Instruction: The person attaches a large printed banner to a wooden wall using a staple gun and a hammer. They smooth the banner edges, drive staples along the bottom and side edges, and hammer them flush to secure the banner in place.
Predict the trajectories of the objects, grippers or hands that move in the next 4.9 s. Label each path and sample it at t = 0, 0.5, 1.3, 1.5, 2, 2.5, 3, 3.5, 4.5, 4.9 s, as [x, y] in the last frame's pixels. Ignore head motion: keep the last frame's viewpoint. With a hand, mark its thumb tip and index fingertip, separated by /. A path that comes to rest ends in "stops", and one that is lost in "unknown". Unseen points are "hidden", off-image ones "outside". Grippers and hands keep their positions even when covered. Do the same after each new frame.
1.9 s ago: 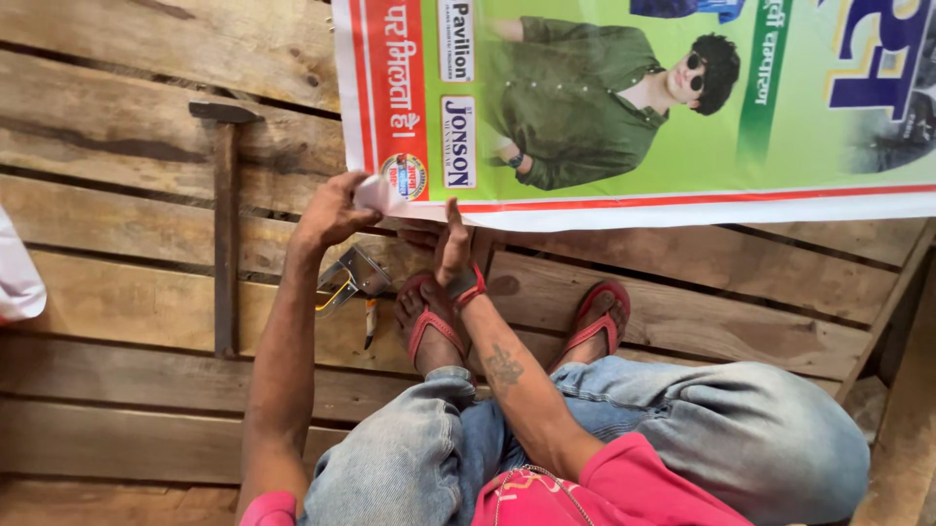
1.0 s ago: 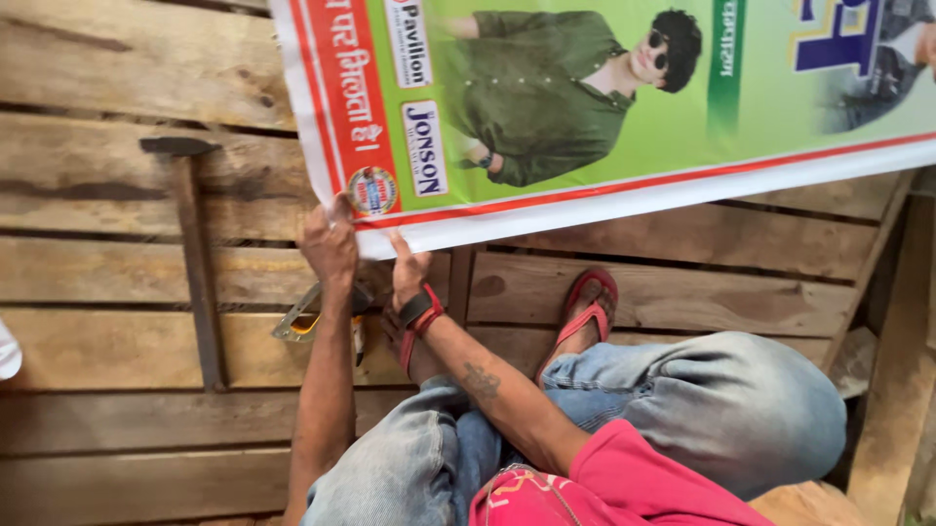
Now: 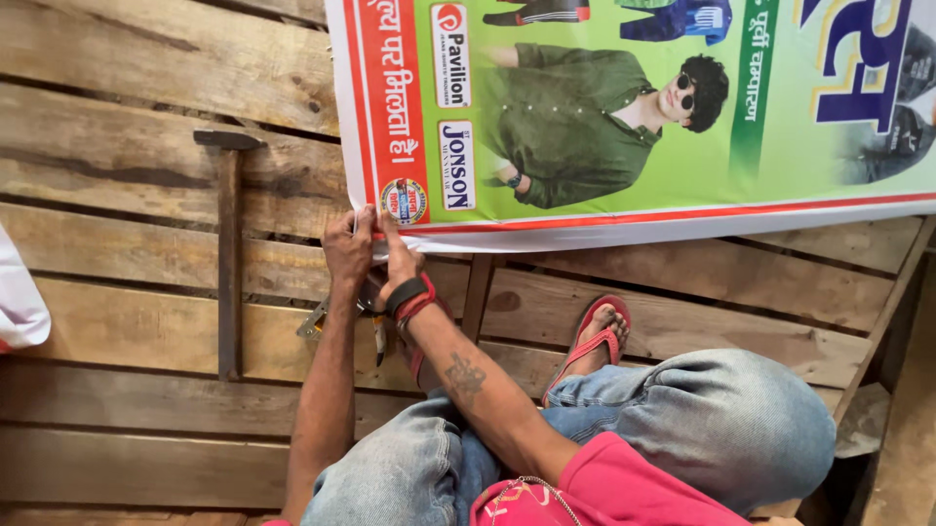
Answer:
large printed clothing banner: [632, 105] [614, 120] [604, 131] [620, 121] [659, 129] [654, 138] [554, 129] [415, 127] [392, 73] [234, 93]
left hand: [375, 186]/[376, 206] [381, 174]/[366, 188] [381, 171]/[381, 194] [378, 174]/[381, 190] [411, 149]/[382, 132] [403, 127]/[408, 125] [301, 271]/[316, 272] [286, 356]/[310, 343] [615, 324]/[629, 341] [224, 235]/[252, 247]
right hand: [382, 203]/[379, 215] [379, 201]/[374, 215] [376, 205]/[374, 209] [391, 203]/[374, 206] [566, 219]/[585, 233] [683, 254]/[660, 228] [656, 298]/[641, 279] [649, 239]/[630, 222] [805, 398]/[789, 377] [376, 257]/[364, 266]

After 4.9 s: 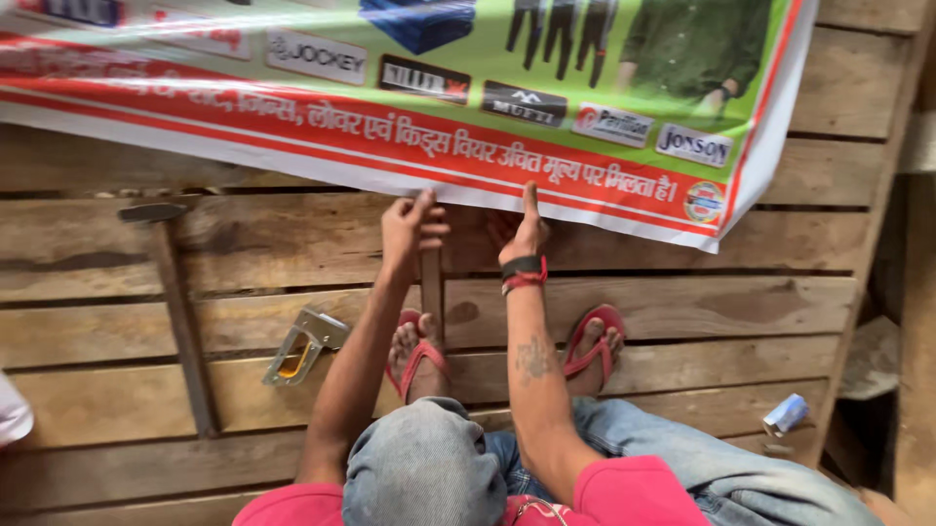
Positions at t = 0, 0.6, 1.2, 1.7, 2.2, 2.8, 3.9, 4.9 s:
large printed clothing banner: [424, 80] [418, 216] [362, 225] [377, 224] [379, 218] [413, 163] [397, 205] [413, 198]
metal staple gun with yellow handle: [304, 345] [304, 345] [304, 345] [304, 345] [304, 345] [304, 345] [304, 345] [283, 395]
left hand: [429, 180]/[435, 192] [437, 296]/[440, 314] [332, 282]/[331, 313] [329, 294]/[318, 327] [340, 292]/[348, 293] [290, 271]/[294, 266] [233, 273]/[247, 287] [291, 460]/[232, 436]
right hand: [531, 176]/[512, 191] [498, 297]/[492, 289] [415, 291]/[424, 314] [405, 297]/[404, 318] [394, 274]/[412, 285] [397, 259]/[421, 303] [328, 287]/[347, 269] [354, 279]/[364, 275]

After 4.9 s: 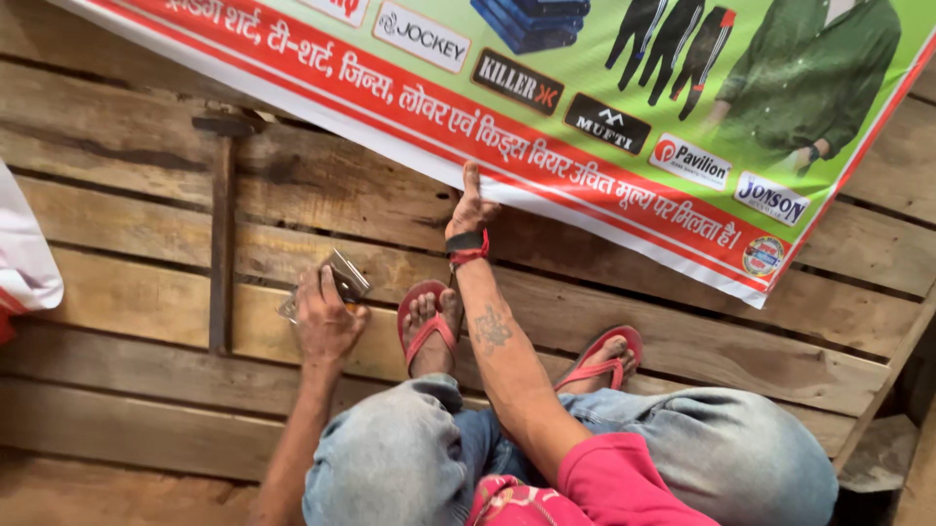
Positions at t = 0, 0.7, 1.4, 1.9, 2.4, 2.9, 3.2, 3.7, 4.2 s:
large printed clothing banner: [548, 85] [553, 95] [549, 98] [548, 100] [515, 127] [491, 110] [492, 125] [493, 123] [507, 133]
metal staple gun with yellow handle: [333, 283] [329, 259] [428, 177] [428, 196] [318, 261] [318, 261] [318, 261] [315, 259] [494, 233]
left hand: [362, 303]/[325, 261] [336, 276]/[329, 274] [440, 197]/[424, 197] [438, 217]/[424, 215] [439, 249]/[417, 223] [492, 162]/[488, 180] [426, 189]/[424, 190] [322, 294]/[310, 250] [488, 264]/[482, 243]
right hand: [475, 145]/[478, 149] [489, 140]/[491, 182] [492, 133]/[479, 186] [487, 145]/[478, 148] [601, 200]/[588, 208] [585, 190]/[584, 192] [546, 197]/[547, 197] [544, 211]/[542, 209] [558, 200]/[543, 221]

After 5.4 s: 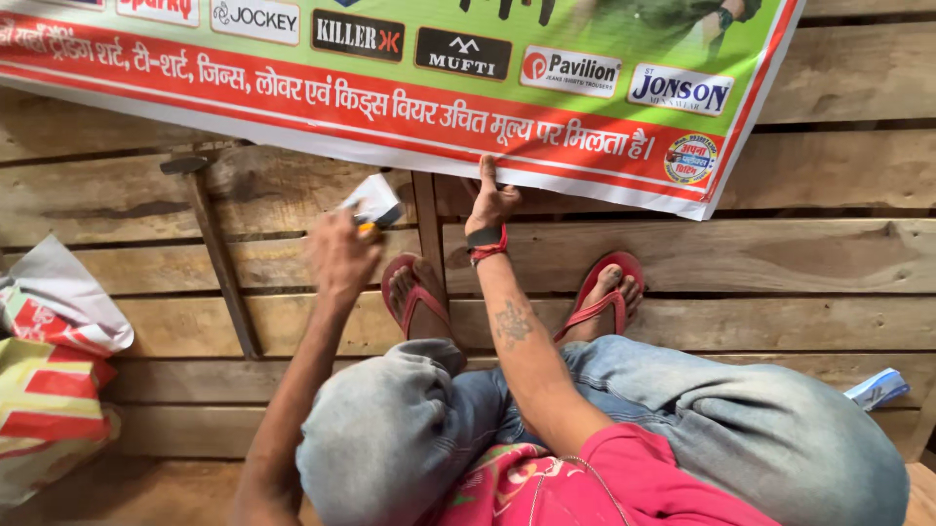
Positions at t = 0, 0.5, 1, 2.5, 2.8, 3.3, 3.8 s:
large printed clothing banner: [417, 73] [423, 91] [424, 26] [405, 101] [413, 101] [419, 112] [417, 103]
metal staple gun with yellow handle: [370, 209] [308, 236] stops
left hand: [380, 237]/[351, 220] [402, 216]/[393, 203] [433, 133]/[434, 140] [507, 210]/[511, 214] [557, 226]/[558, 226] [580, 226]/[581, 236] [577, 215]/[580, 230]
right hand: [492, 141]/[485, 165] [602, 156]/[611, 164] [677, 131]/[706, 147] [618, 216]/[612, 214] [619, 214]/[611, 216] [614, 208]/[613, 222] [619, 211]/[617, 222]

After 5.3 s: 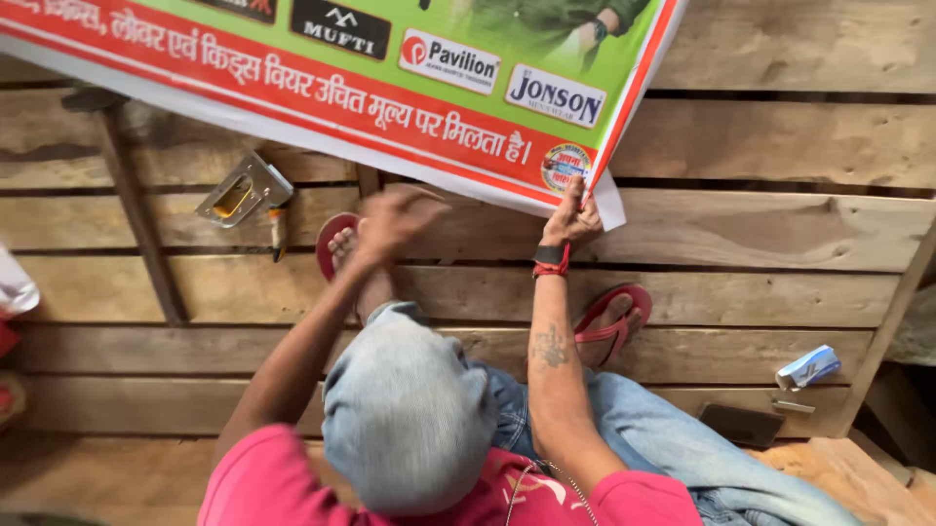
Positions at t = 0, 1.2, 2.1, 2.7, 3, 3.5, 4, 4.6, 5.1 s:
large printed clothing banner: [358, 73] [374, 77] [384, 66] [416, 76] [412, 77] [419, 90] stops
metal staple gun with yellow handle: [244, 191] [254, 177] [500, 220] [520, 231] [521, 233] [524, 237] [525, 237] stops
left hand: [438, 212]/[433, 198] [254, 211]/[241, 207] [505, 246]/[492, 233] [525, 262]/[516, 258] [526, 263]/[512, 260] [535, 263]/[524, 260] [535, 265]/[528, 258] [536, 272]/[530, 267] [533, 268]/[532, 269]
right hand: [582, 166]/[577, 171] [577, 184]/[566, 193] [568, 187]/[559, 196] [563, 204]/[554, 226] [571, 204]/[558, 228] [570, 208]/[559, 230] [575, 205]/[564, 229] [574, 206]/[563, 223] [574, 213]/[558, 231]

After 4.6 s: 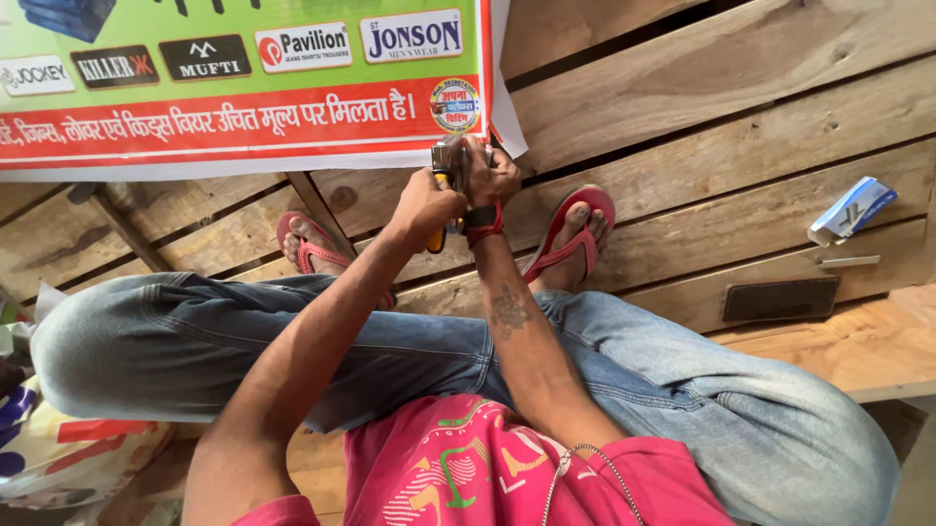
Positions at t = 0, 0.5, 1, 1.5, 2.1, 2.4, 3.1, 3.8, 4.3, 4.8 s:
large printed clothing banner: [249, 79] [251, 77] [248, 78] [240, 109] [270, 101] [265, 84] [265, 104] [140, 28] [147, 32] [205, 48]
metal staple gun with yellow handle: [445, 172] [449, 172] [453, 167] [417, 199] [257, 72] [378, 137] [396, 147] [427, 126] [435, 113] [441, 114]
left hand: [460, 201]/[457, 197] [459, 197]/[461, 199] [465, 186]/[457, 189] [419, 234]/[411, 223] [254, 130]/[241, 118] [346, 165]/[349, 148] [402, 183]/[395, 180] [415, 161]/[427, 143] [420, 140]/[436, 116] [407, 134]/[418, 114]
right hand: [470, 120]/[477, 141] [473, 127]/[476, 151] [474, 127]/[480, 158] [478, 117]/[483, 146] [479, 95]/[498, 104] [495, 92]/[506, 97] [481, 84]/[493, 80] [485, 73]/[498, 99] [485, 79]/[495, 98] [480, 79]/[488, 100]

